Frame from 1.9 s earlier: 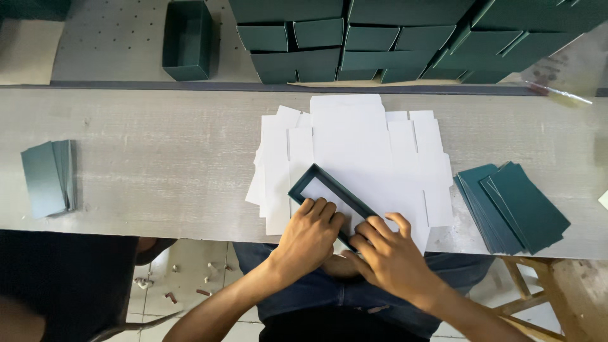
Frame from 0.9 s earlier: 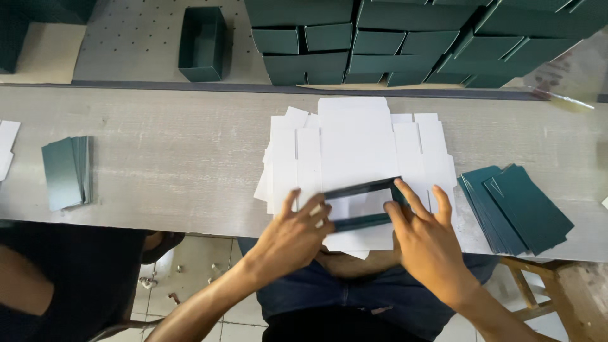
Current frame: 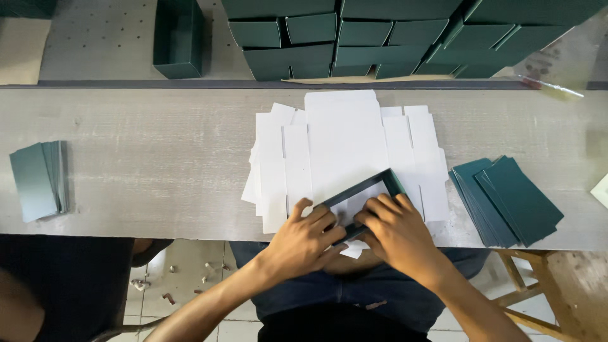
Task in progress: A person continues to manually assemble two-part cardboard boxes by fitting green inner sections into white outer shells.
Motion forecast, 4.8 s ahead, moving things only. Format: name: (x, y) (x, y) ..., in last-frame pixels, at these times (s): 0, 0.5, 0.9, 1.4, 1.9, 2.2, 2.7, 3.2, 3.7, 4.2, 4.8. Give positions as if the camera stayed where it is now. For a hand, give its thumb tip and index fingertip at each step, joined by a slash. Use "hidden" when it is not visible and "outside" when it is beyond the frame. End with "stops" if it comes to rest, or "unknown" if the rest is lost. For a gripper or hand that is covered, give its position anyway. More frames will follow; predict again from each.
green cardboard box tray: (359, 203) (369, 203) (431, 222) (423, 220) (370, 232) (357, 227) (364, 229) (361, 229) (358, 227) (341, 235) (320, 172)
green insert card: (523, 199) (523, 199) (543, 200) (576, 205) (381, 224) (353, 221) (361, 222) (364, 225) (362, 229) (345, 242) (313, 174)
left hand: (345, 246)/(339, 235) (352, 242)/(337, 233) (386, 235)/(402, 227) (375, 235)/(379, 195) (333, 253)/(332, 212) (323, 249)/(335, 217) (328, 237)/(320, 224) (326, 236)/(324, 218) (334, 231)/(318, 227) (326, 217)/(325, 205) (315, 218)/(319, 214)
right hand: (358, 236)/(360, 224) (485, 218)/(503, 190) (507, 238)/(534, 216) (523, 241)/(550, 226) (390, 258)/(384, 239) (375, 253)/(368, 235) (384, 240)/(396, 215) (384, 237)/(395, 219) (379, 223)/(394, 221) (367, 273)/(367, 247) (349, 232)/(339, 207)

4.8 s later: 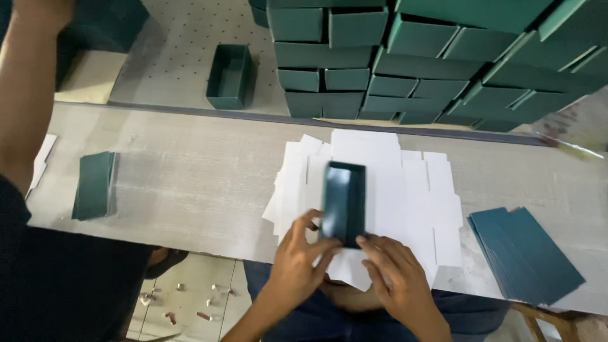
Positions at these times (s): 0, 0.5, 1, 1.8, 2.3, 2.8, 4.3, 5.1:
green cardboard box tray: (344, 204) (253, 100) (266, 86) (266, 86) (266, 86) (266, 86) (472, 315) (567, 174)
green cardboard box tray: (229, 76) (229, 76) (229, 76) (229, 76) (229, 76) (229, 76) (467, 253) outside
green insert card: (342, 204) (252, 101) hidden hidden hidden hidden hidden hidden
left hand: (335, 246)/(339, 244) (254, 136)/(253, 131) (304, 178)/(293, 151) (349, 278)/(357, 269) outside/(415, 341) unknown
right hand: (367, 265)/(359, 239) (367, 264)/(366, 245) (368, 279)/(371, 252) (395, 296)/(393, 261) (426, 282)/(392, 241) (399, 268)/(393, 240) (482, 288)/(474, 270) (602, 191)/(605, 187)

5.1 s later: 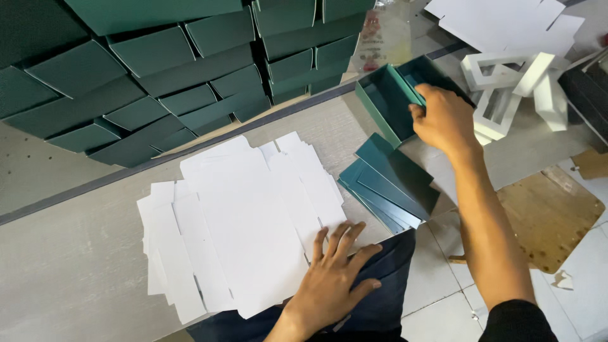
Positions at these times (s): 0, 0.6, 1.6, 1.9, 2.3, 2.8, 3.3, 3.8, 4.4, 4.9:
green cardboard box tray: (388, 105) (393, 107) (399, 112) (399, 112) (388, 114) (371, 127) stops
green cardboard box tray: (432, 82) (434, 81) (437, 77) (433, 73) (417, 94) (389, 113) stops
flat white and green box blank: (245, 231) (245, 231) (245, 231) (245, 231) (245, 231) (241, 237) (237, 245) (236, 243) (231, 222) (233, 223)
stack of green cards: (389, 183) (379, 191) (381, 197) (379, 197) (355, 205) (325, 223) stops
pile of white foam frames: (513, 92) (513, 92) (518, 60) (515, 55) (515, 55) hidden hidden hidden hidden hidden
left hand: (381, 280)/(380, 247) (403, 235)/(395, 200) (399, 241)/(392, 208) (398, 238)/(391, 207) (381, 259)/(371, 215) (239, 323)/(236, 298) (248, 341)/(235, 325) (208, 321)/(221, 290) (205, 271)/(192, 267) (224, 281)/(209, 277)
right hand: (417, 106)/(419, 102) (421, 112)/(420, 90) (501, 84)/(487, 63) (431, 102)/(438, 73) (416, 119)/(414, 94) (276, 308)/(257, 271) (277, 317)/(257, 277) (268, 296)/(261, 264) (264, 244)/(272, 233) (261, 268)/(273, 248)

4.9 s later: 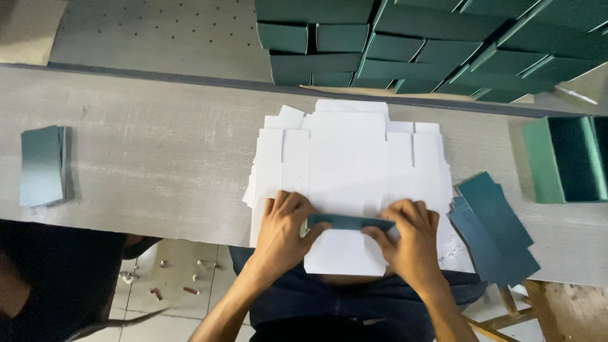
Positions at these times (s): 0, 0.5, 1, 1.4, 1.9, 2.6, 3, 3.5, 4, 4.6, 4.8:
flat white and green box blank: (348, 178) (349, 172) (347, 174) (347, 176) (361, 207) (345, 176) (351, 185) (350, 183) (349, 182) (349, 187) (382, 238)
left hand: (329, 225)/(314, 214) (327, 218)/(329, 194) (327, 207)/(331, 203) (333, 223)/(335, 201) (280, 223)/(307, 230) (355, 237)/(335, 196) (338, 240)/(340, 235) (347, 249)/(347, 224) (345, 254)/(355, 232) (330, 260)/(343, 258) (286, 263)/(312, 270)
right hand: (364, 232)/(379, 220) (363, 213)/(367, 185) (365, 213)/(354, 201) (379, 226)/(354, 209) (446, 263)/(455, 236) (364, 230)/(365, 189) (392, 231)/(386, 233) (365, 246)/(367, 220) (382, 250)/(367, 237) (451, 252)/(455, 215) (461, 248)/(467, 223)

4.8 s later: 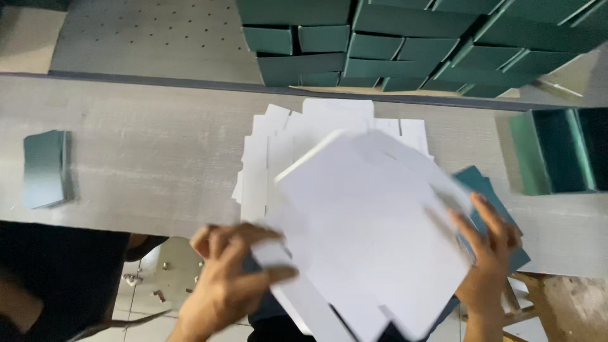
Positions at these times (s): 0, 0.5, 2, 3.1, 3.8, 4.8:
flat white and green box blank: (369, 233) (350, 211) (357, 191) (354, 189) (354, 191) (341, 197)
left hand: (271, 256)/(295, 262) (313, 287)/(323, 225) (332, 237)/(317, 232) (329, 217)/(336, 216) (346, 243)/(345, 213) (338, 252)/(334, 215)
right hand: (444, 240)/(449, 216) (393, 258)/(377, 224) (370, 244)/(377, 242) (376, 218)/(368, 222) (357, 251)/(359, 223) (389, 259)/(397, 243)

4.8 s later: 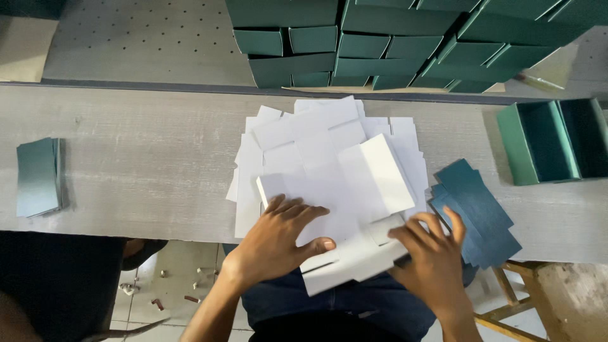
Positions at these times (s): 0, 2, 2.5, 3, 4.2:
flat white and green box blank: (334, 193) (324, 177) (323, 174) (335, 161) (333, 160)
right hand: (384, 253)/(391, 236) (337, 197)/(345, 171) (324, 216)/(319, 172) (362, 214)/(344, 220) (345, 218)/(330, 206)

